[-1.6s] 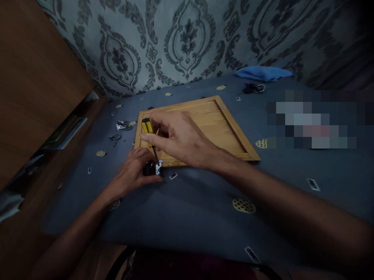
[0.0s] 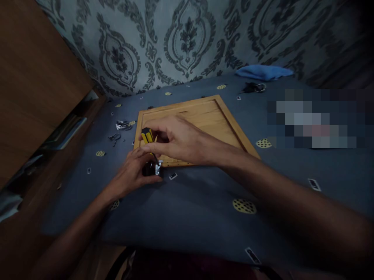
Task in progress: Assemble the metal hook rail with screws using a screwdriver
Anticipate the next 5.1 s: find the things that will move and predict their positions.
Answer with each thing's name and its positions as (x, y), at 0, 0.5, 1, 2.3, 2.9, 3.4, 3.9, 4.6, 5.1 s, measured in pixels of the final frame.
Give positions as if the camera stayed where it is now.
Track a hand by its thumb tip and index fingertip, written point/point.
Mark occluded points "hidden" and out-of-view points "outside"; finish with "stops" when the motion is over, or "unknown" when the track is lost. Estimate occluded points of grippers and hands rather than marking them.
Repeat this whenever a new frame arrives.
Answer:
right hand: (142, 147)/(157, 146) (137, 148)/(160, 144) (141, 147)/(162, 145) (145, 138)/(158, 142) (145, 141)/(159, 143) (141, 145)/(152, 148) (138, 146)/(159, 145) (140, 141)/(146, 145) (137, 134)/(151, 140)

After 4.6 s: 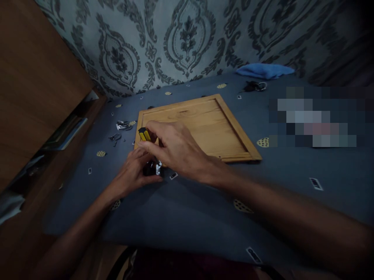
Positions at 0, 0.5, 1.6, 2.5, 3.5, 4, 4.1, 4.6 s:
yellow and black screwdriver: (147, 141) (148, 136) (147, 141) (152, 132) (180, 138) (183, 140) (184, 141) (183, 136)
left hand: (165, 177)/(162, 160) (166, 177)/(158, 164) (165, 177)/(160, 160) (165, 176)/(159, 163) (136, 175)/(136, 176) unknown
right hand: (140, 141)/(147, 145) (137, 134)/(151, 140) (143, 141)/(154, 145) (141, 120)/(157, 130) (176, 127)/(184, 133) (181, 129)/(188, 134) (182, 128)/(188, 135) (184, 128)/(190, 134)

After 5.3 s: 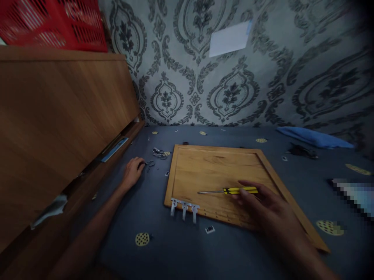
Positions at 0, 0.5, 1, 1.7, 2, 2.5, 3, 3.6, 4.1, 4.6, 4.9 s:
silver metal hook: (150, 164) (146, 166) (145, 170) (145, 177) (146, 190) (154, 215) (158, 216) (170, 216) (211, 224) (211, 219) (209, 217)
right hand: (236, 187)/(235, 181) (234, 191)/(235, 182) (233, 192)/(232, 184) (192, 207)/(185, 204) (166, 225)/(157, 211) (156, 235)/(152, 220) (159, 232)/(160, 238) (167, 228)/(167, 244) (204, 230)/(203, 242) (204, 223)/(206, 237) (203, 223)/(205, 235)

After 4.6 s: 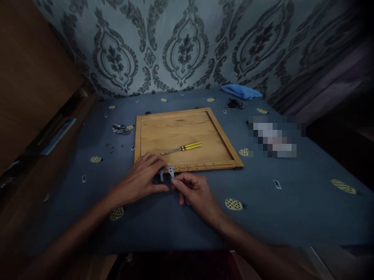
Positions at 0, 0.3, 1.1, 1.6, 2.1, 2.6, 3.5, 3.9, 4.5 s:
left hand: (168, 188)/(167, 171) (169, 186)/(168, 171) (173, 182)/(168, 172) (175, 182)/(168, 172) (176, 182)/(169, 171) (176, 182)/(170, 171) (176, 183)/(170, 171) (174, 183)/(170, 171) (174, 185)/(168, 167)
right hand: (168, 178)/(172, 188) (168, 179)/(171, 187) (178, 178)/(172, 180) (180, 181)/(169, 176) (181, 182)/(170, 177) (180, 182)/(169, 177) (183, 179)/(172, 176) (184, 180)/(171, 176) (180, 181)/(170, 179)

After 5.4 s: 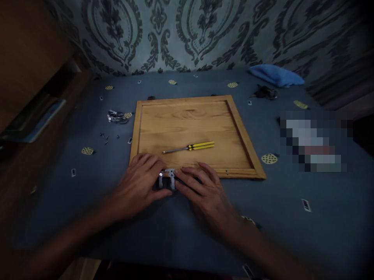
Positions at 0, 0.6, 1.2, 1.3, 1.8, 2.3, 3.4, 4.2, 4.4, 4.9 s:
right hand: (182, 188)/(171, 183) (181, 187)/(169, 183) (181, 187)/(168, 183) (181, 187)/(168, 182) (181, 189)/(169, 182) (183, 187)/(170, 181) (192, 187)/(173, 180) (184, 187)/(171, 180) (184, 186)/(170, 181) (180, 188)/(171, 181)

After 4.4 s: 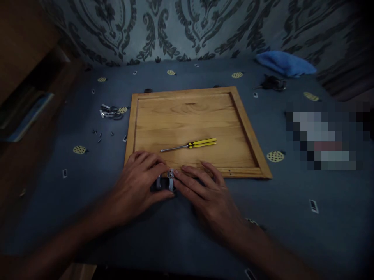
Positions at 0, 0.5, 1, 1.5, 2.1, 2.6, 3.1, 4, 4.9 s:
left hand: (172, 189)/(169, 175) (173, 189)/(169, 175) (149, 161)/(150, 154) (112, 135)/(116, 133) (98, 131)/(94, 124) (99, 138)/(95, 130) unknown

